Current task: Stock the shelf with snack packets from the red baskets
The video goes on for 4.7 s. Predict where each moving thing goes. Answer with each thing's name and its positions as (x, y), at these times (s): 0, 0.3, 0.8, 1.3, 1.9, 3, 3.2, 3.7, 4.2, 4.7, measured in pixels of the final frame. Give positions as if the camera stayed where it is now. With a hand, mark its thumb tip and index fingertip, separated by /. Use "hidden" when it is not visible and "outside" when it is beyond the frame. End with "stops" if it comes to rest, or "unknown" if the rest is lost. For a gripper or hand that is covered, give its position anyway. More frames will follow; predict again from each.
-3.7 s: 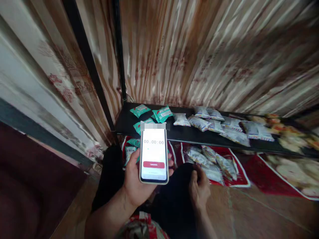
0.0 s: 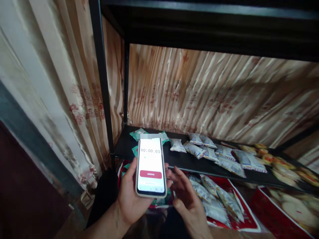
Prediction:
smartphone in a pale case: (151, 165) (150, 151) (150, 136) (159, 111) (173, 50) outside outside outside outside outside
left hand: (138, 158)/(158, 156) (135, 145)/(158, 143) (133, 128)/(164, 130) (137, 102)/(176, 102) (140, 42)/(196, 33) outside outside outside outside outside
right hand: (173, 197)/(174, 169) (163, 184)/(173, 152) (164, 172)/(176, 137) (179, 150)/(188, 109) (198, 91)/(217, 44) unknown

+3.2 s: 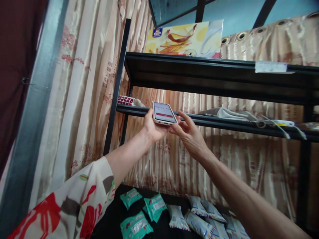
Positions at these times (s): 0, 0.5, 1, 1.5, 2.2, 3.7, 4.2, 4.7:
left hand: (152, 108)/(171, 108) (155, 106)/(171, 104) (157, 107)/(170, 104) (157, 104)/(169, 102) (158, 107)/(168, 104) (151, 104)/(160, 108) (153, 105)/(161, 110) (153, 107)/(161, 111)
right hand: (173, 124)/(176, 112) (173, 115)/(176, 107) (172, 111)/(175, 107) (173, 107)/(175, 104) (169, 106)/(170, 107) (165, 106)/(163, 109) (166, 105)/(166, 109) (168, 108)/(167, 111)

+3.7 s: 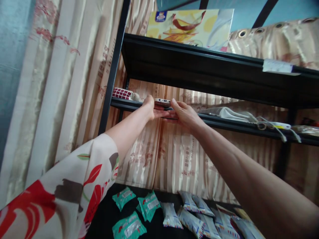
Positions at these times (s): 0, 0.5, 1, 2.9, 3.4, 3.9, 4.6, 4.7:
left hand: (152, 96)/(163, 101) (154, 98)/(163, 104) (155, 99)/(164, 104) outside outside (120, 195)/(122, 190) (120, 203)/(123, 189) (121, 199)/(121, 188)

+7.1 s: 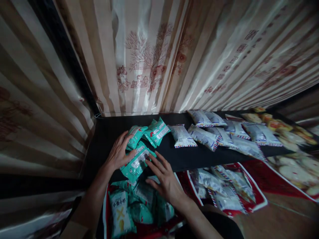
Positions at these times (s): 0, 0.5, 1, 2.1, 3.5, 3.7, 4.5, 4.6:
green snack packet: (138, 163) (135, 165) (133, 147) (110, 108) (104, 109) stops
left hand: (135, 149)/(134, 136) (132, 146)/(133, 135) (111, 134)/(122, 136) (111, 129)/(106, 120) (110, 132)/(110, 127) (110, 133)/(110, 127) (126, 159)/(132, 157) (129, 170)/(135, 168)
right hand: (149, 178)/(145, 161) (142, 181)/(133, 177) (144, 136)/(143, 142) (117, 111)/(116, 111) (112, 111)/(111, 111) (114, 112)/(114, 107) (142, 211)/(135, 201) (141, 220)/(134, 210)

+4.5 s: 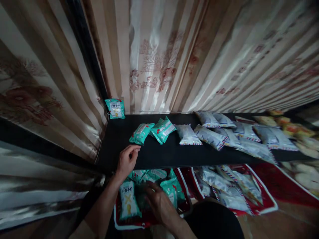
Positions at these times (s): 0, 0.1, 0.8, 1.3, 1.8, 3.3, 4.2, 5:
green snack packet: (141, 133) (141, 133) (141, 133) (143, 129) (138, 129) (124, 118) (114, 112) (113, 112)
left hand: (136, 150)/(141, 149) (139, 160)/(144, 159) (146, 149)/(146, 134) (139, 140)/(141, 129) (133, 136)/(130, 127) (122, 130)/(118, 120) (118, 127)/(117, 121) (118, 126)/(117, 121)
right hand: (148, 197)/(142, 189) (148, 204)/(141, 196) (157, 212)/(149, 204) (149, 168)/(143, 166) (147, 150)/(141, 146) (124, 123)/(128, 119) (116, 117)/(120, 114) (120, 121)/(124, 113)

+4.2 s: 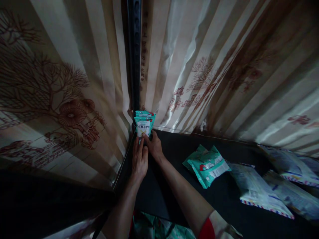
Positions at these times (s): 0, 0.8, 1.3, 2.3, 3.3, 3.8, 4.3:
green snack packet: (210, 167) (210, 167) (209, 168) (194, 194) (172, 161) (151, 147) (141, 142)
left hand: (145, 148)/(144, 138) (145, 147)/(145, 139) (173, 167)/(174, 157) (191, 195)/(189, 180) (168, 175)/(162, 162) (146, 157)/(141, 148) (140, 157)/(139, 146)
right hand: (144, 134)/(148, 130) (150, 142)/(155, 132) (208, 168)/(213, 159) (214, 205)/(208, 178) (179, 169)/(178, 162) (151, 156)/(152, 148) (143, 149)/(147, 140)

